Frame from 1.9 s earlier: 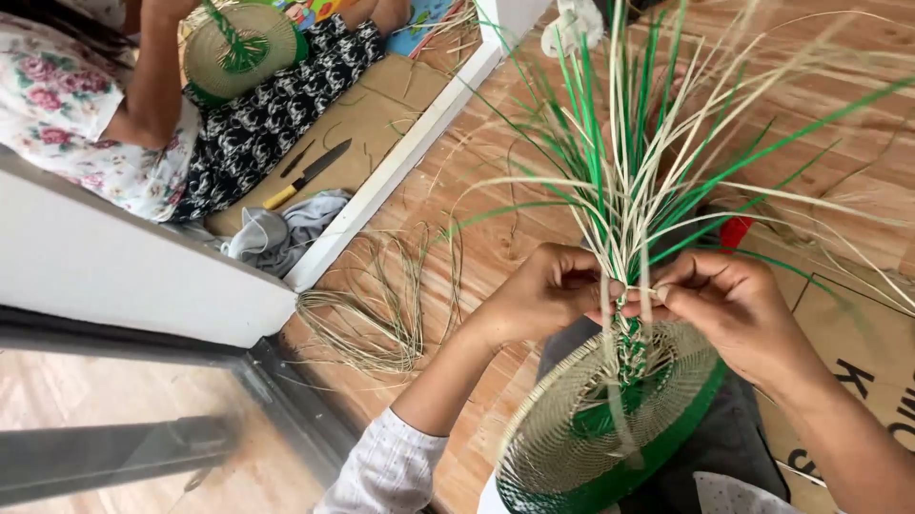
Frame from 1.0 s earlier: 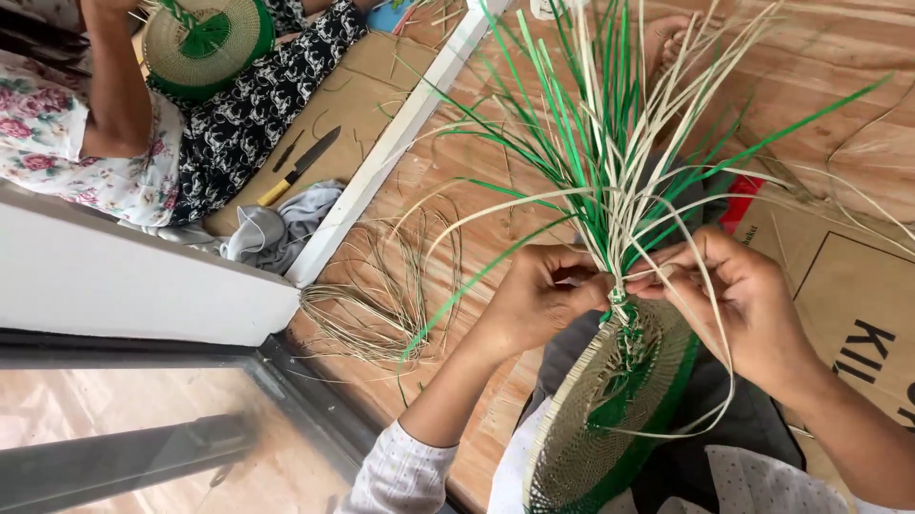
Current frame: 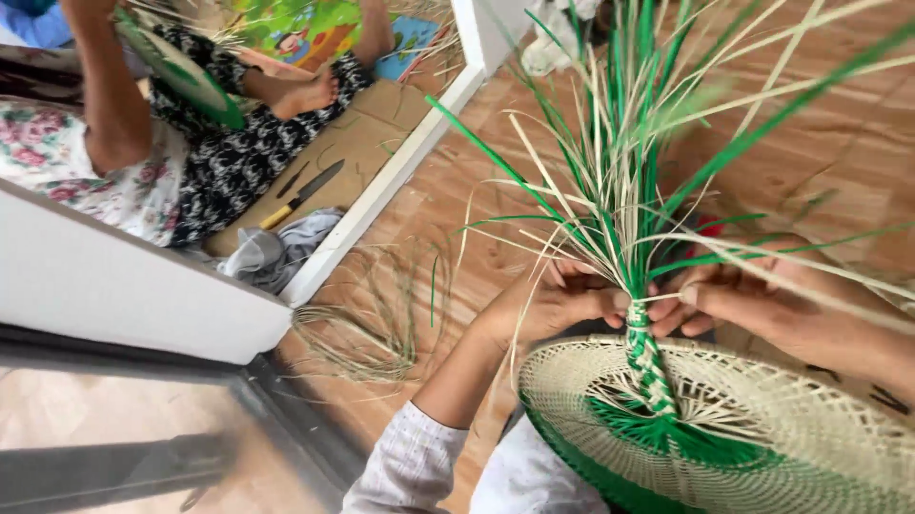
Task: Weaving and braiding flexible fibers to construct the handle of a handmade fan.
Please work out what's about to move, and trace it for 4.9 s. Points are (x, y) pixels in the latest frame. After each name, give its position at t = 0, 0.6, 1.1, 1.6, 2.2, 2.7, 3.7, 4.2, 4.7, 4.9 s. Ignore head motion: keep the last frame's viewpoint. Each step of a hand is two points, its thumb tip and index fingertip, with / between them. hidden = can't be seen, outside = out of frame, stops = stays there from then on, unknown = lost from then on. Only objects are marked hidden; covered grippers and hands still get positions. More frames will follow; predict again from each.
green and cream woven fan: (652, 383) (686, 384) (654, 371) (641, 371) (651, 377) (653, 384) (643, 378) (655, 389) (635, 357) (654, 355)
left hand: (620, 310)/(635, 299) (677, 316)/(698, 297) (640, 298)/(636, 292) (633, 303)/(627, 310) (642, 307)/(628, 318) (651, 319)/(633, 323) (639, 300)/(614, 322) (645, 317)/(631, 332) (611, 264)/(626, 265) (623, 272)/(627, 273)
right hand: (685, 296)/(664, 300) (751, 300)/(747, 304) (718, 295)/(707, 305) (687, 373)/(653, 354) (702, 301)/(701, 284) (699, 297)/(687, 282) (685, 491)/(655, 455) (637, 173)/(612, 166) (860, 224)/(880, 207) (670, 305)/(664, 268)

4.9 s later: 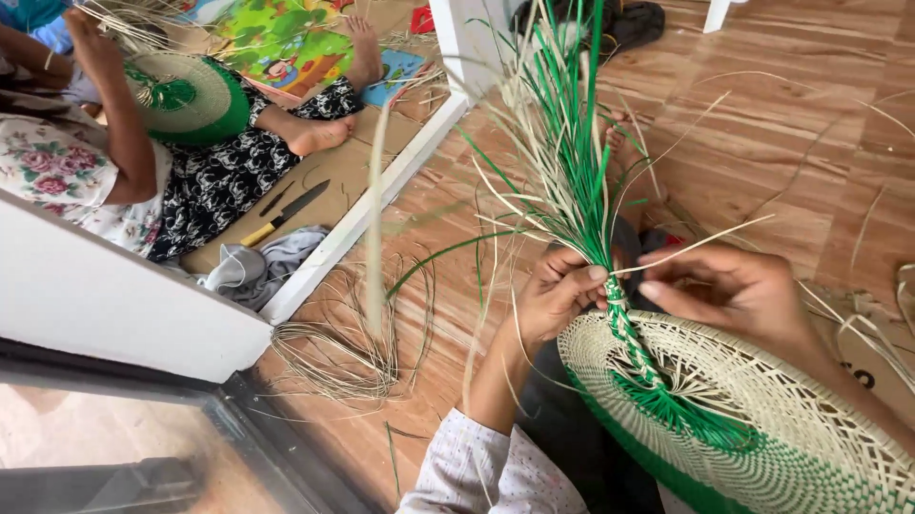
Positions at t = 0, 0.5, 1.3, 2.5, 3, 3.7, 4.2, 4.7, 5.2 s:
green and cream woven fan: (635, 351) (638, 354) (614, 355) (608, 351) (603, 346) (606, 342) (613, 344) (612, 350) (618, 342)
left hand: (604, 275)/(608, 275) (608, 284)/(611, 292) (591, 267)/(589, 288) (590, 292)/(590, 288) (588, 292)/(583, 289) (595, 294)/(591, 291) (601, 300)/(589, 294) (599, 301)/(599, 296) (606, 297)/(606, 288)
right hand: (648, 300)/(642, 267) (626, 292)/(619, 281) (614, 301)/(611, 293) (615, 293)/(612, 291) (604, 282)/(602, 283) (598, 248)/(598, 244) (602, 255)/(606, 244) (647, 349)/(625, 340) (631, 246)/(599, 242)

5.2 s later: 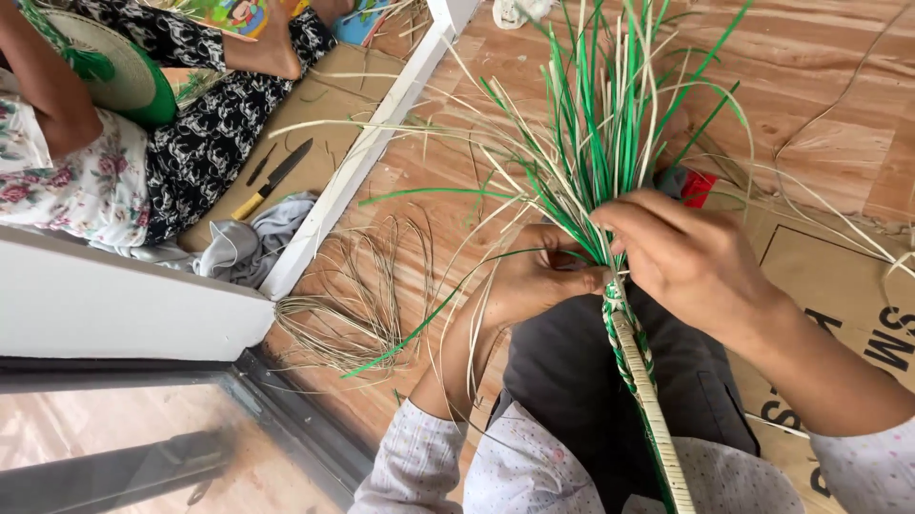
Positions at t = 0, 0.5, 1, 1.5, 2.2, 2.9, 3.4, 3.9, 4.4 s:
green and cream woven fan: (626, 337) (617, 331) (602, 308) (565, 293) (571, 293) (579, 305) (673, 299) (792, 270) (656, 296)
left hand: (613, 279)/(613, 267) (600, 272)/(602, 248) (561, 242)/(555, 238) (527, 246)/(519, 232) (517, 268)/(524, 258) (542, 266)/(543, 265) (595, 307)/(600, 300) (593, 42)/(600, 29) (645, 239)/(633, 211)
right hand: (642, 221)/(600, 220) (649, 204)/(690, 167) (577, 252)/(581, 229) (538, 237)/(534, 230) (547, 236)/(545, 239) (550, 246)/(552, 248) (648, 235)/(673, 245) (812, 180)/(820, 185) (670, 231)/(670, 236)

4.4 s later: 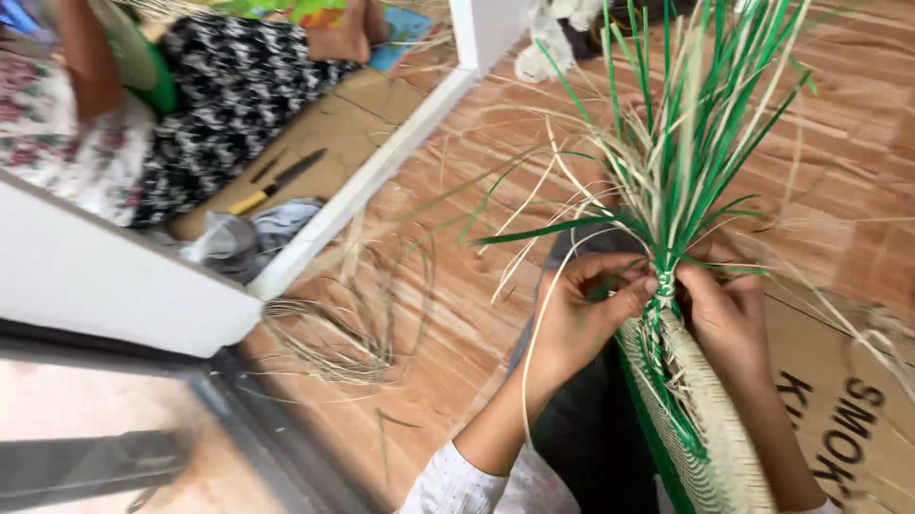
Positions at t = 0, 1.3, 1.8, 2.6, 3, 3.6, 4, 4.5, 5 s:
green and cream woven fan: (663, 340) (536, 293) outside (654, 399) (646, 398) (626, 384) (623, 377) (620, 384) (625, 388)
left hand: (660, 286)/(649, 260) (504, 216)/(487, 218) (301, 3)/outside (655, 318)/(647, 303) (650, 326)/(635, 330) (594, 327)/(598, 313) (603, 320)/(600, 328) (604, 324)/(595, 338) (610, 326)/(598, 338)
right hand: (679, 282)/(679, 287) (537, 205)/(539, 203) unknown

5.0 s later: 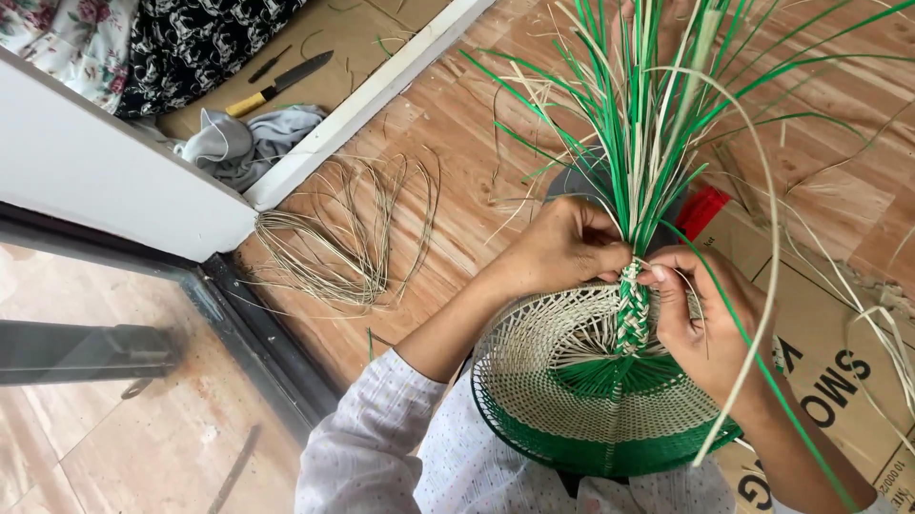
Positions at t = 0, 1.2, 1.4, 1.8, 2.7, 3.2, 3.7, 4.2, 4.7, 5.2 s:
green and cream woven fan: (632, 326) (641, 327) (653, 331) (643, 330) (645, 337) (647, 332) (645, 330) (633, 328) stops
left hand: (626, 261)/(611, 272) (637, 269)/(623, 274) (651, 269)/(647, 268) (648, 266)/(630, 274) (647, 274)/(633, 277) (649, 264)/(632, 275) (648, 263)/(620, 269) (640, 259)/(621, 271) (637, 262)/(611, 271) (638, 262)/(613, 276)
right hand: (662, 272)/(658, 268) (675, 261)/(672, 256) (688, 260)/(682, 257) (694, 243)/(676, 215) (741, 205)/(747, 196) (767, 285)/(790, 283) (725, 254)/(714, 254) (665, 278)/(660, 276) (689, 276)/(695, 264) (669, 281)/(693, 260)

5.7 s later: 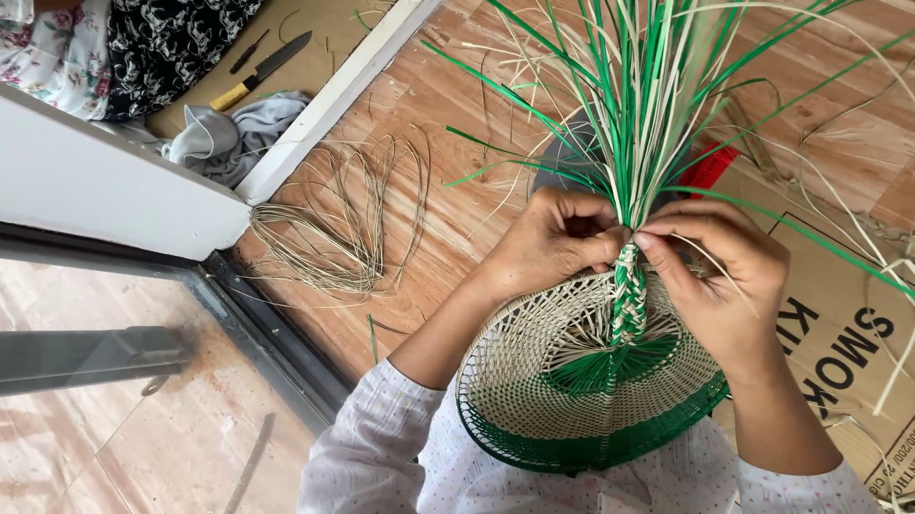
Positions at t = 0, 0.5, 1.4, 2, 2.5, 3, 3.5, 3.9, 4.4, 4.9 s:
green and cream woven fan: (628, 314) (618, 305) (622, 296) (646, 300) (671, 297) (701, 304) (676, 307) (665, 302) (648, 306) (620, 309)
left hand: (625, 243)/(596, 255) (624, 225)/(600, 249) (622, 220)/(601, 237) (662, 214)/(672, 205) (671, 231)/(664, 233) (707, 233)/(715, 227) (666, 239)/(672, 240) (674, 210)/(618, 226) (677, 229)/(646, 240) (619, 236)/(600, 255)
right hand: (641, 234)/(647, 228) (637, 228)/(649, 212) (641, 229)/(642, 225) (682, 224)/(679, 218) (706, 217)/(700, 224) (761, 218)/(748, 218) (723, 227)/(715, 224) (701, 221)/(694, 216) (699, 233)/(689, 235) (647, 234)/(636, 236)

